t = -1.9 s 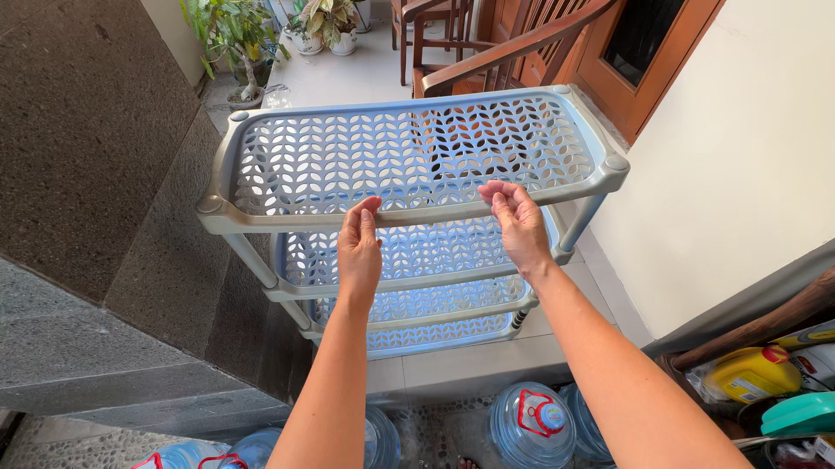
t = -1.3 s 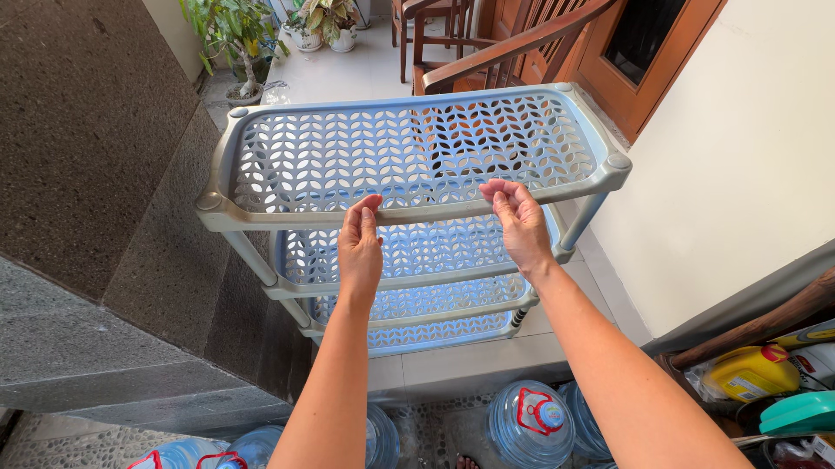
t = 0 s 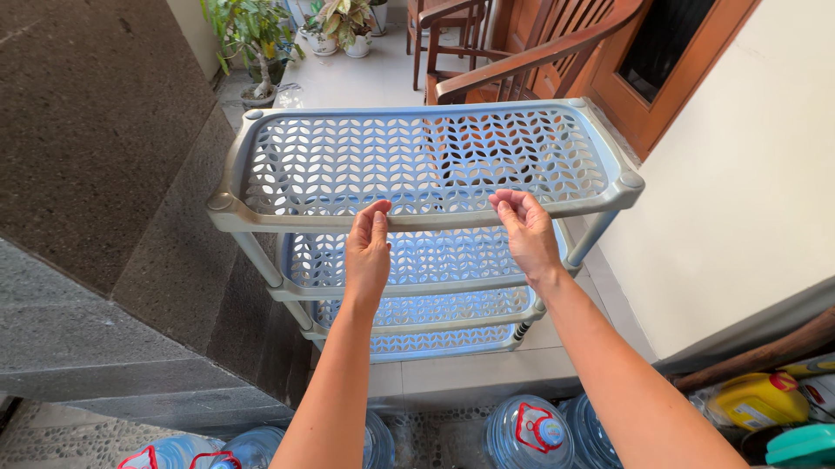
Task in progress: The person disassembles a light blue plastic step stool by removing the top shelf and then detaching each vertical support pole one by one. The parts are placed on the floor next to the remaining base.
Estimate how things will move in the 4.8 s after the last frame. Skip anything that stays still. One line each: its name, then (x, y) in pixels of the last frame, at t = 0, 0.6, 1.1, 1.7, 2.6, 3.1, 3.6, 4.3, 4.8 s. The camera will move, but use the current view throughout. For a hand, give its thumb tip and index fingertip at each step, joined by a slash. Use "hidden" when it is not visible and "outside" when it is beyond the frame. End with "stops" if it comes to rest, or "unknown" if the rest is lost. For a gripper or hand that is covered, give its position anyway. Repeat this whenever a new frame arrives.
light blue perforated plastic shelf: (424, 162) (414, 188) (414, 188) (414, 188) (414, 188) (414, 188) (414, 188) (411, 261) (407, 254)
left hand: (379, 215)/(389, 204) (239, 248)/(229, 230) (168, 261)/(133, 245) (178, 256)/(159, 240) (135, 250)/(138, 229) (148, 142)/(176, 170) (187, 140)/(216, 162) (219, 171)/(250, 178) (230, 163)/(255, 170)
right hand: (500, 203)/(495, 195) (327, 219)/(328, 211) (156, 265)/(103, 226) (163, 260)/(141, 248) (174, 253)/(114, 229) (165, 161)/(182, 141) (192, 154)/(223, 133) (201, 169)/(232, 174) (212, 164)/(239, 165)

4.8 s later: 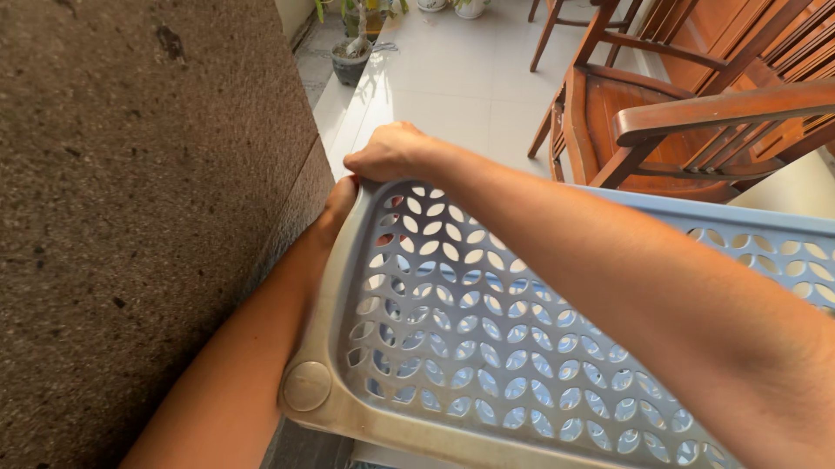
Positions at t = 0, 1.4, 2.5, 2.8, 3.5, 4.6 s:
light blue perforated plastic shelf: (587, 326) (601, 349) (662, 302) (662, 302) (662, 302) (741, 342)
left hand: (368, 164)/(396, 177) (346, 169)/(393, 177) (472, 194)/(429, 154) (796, 326)/(764, 266) outside outside
right hand: (351, 164)/(378, 168) (330, 173)/(367, 183) (481, 146)/(486, 145) (750, 209)/(748, 205) outside outside

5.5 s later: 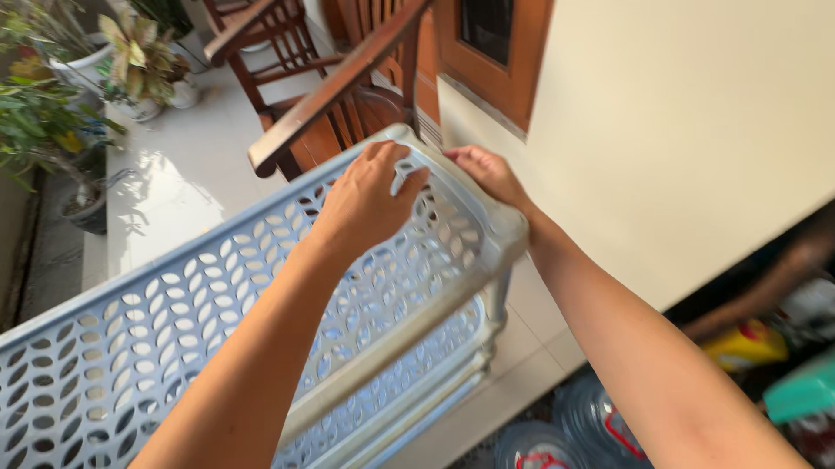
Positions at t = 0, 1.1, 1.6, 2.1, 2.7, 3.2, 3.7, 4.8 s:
light blue perforated plastic shelf: (241, 313) (270, 304) (251, 255) (248, 288) (215, 305) (244, 312) (173, 344) (117, 390)
left hand: (423, 174)/(406, 153) (388, 125)/(364, 163) (386, 66)/(366, 127) (374, 98)/(355, 153) (308, 324)/(351, 382) (155, 440)/(144, 416) outside/(101, 463) outside
right hand: (457, 160)/(444, 160) (442, 162)/(421, 173) (444, 149)/(422, 165) (433, 117)/(397, 165) (406, 147)/(396, 162) (309, 173)/(327, 130) (120, 273)/(166, 255) outside

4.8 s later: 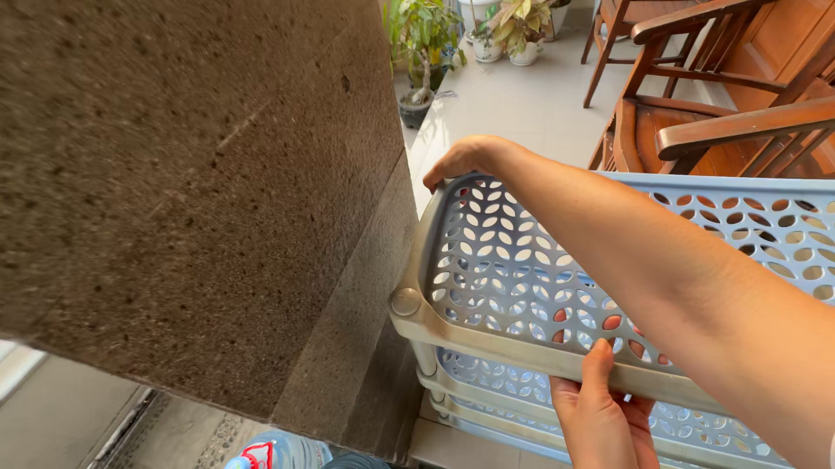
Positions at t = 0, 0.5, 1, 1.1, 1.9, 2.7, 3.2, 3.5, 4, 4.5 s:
light blue perforated plastic shelf: (652, 280) (657, 303) (652, 288) (653, 293) (671, 236) (801, 280) outside outside outside outside
left hand: (598, 345)/(560, 325) (511, 349)/(527, 339) (437, 186)/(445, 195) (429, 185)/(447, 203) (431, 165)/(432, 209) (686, 276)/(658, 274) outside outside outside outside
right hand: (431, 193)/(442, 193) (438, 195)/(451, 197) (440, 178)/(467, 182) (440, 177)/(467, 179) (555, 125)/(577, 143) outside outside unknown

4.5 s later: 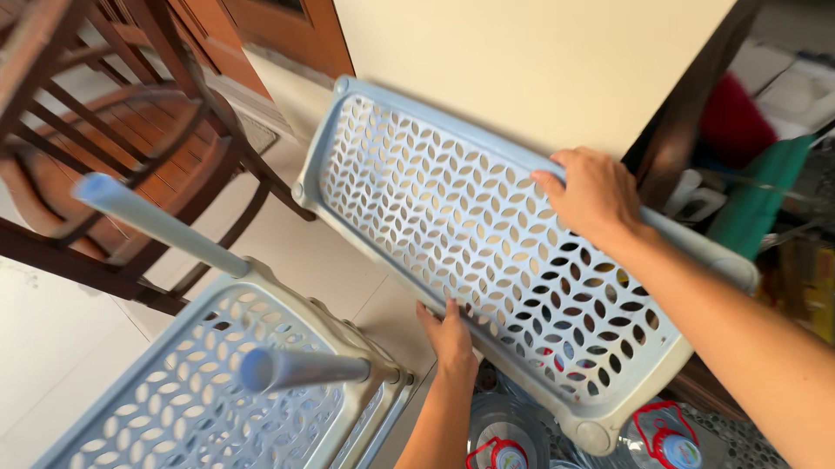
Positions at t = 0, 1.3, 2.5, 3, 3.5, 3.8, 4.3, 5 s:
light blue perforated plastic shelf: (496, 248) (427, 287) (418, 273) (404, 274) stops
light blue plastic support pole: (307, 369) (307, 369) (307, 369) (307, 369) (358, 333) (360, 337) (409, 225) (499, 274)
left hand: (452, 303)/(426, 299) (426, 331)/(396, 340) (474, 329)/(457, 316) (494, 353)/(490, 320) (361, 384)/(344, 348) (367, 366)/(358, 328) (426, 351)/(412, 314) (497, 320)/(482, 308)
right hand: (535, 176)/(555, 164) (515, 332)/(541, 314) (495, 341)/(521, 323) (457, 293)/(447, 289) (362, 379)/(362, 350) (346, 375)/(342, 352) (440, 278)/(434, 268) (525, 296)/(525, 281)

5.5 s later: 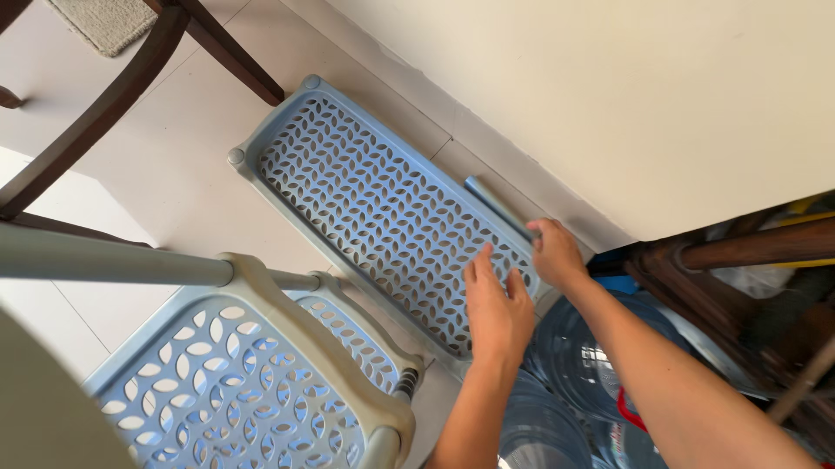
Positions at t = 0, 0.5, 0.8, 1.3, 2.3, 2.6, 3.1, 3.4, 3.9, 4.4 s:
light blue plastic support pole: hidden hidden hidden hidden hidden (478, 136) (519, 200) (511, 189) hidden hidden
left hand: (513, 272)/(487, 246) (748, 344)/(532, 220) unknown
right hand: (540, 241)/(531, 227) (364, 205)/(342, 162) outside outside outside/(75, 38) (506, 203)/(513, 170) (563, 252)/(546, 229) (562, 254)/(540, 224) (451, 206)/(417, 171) unknown

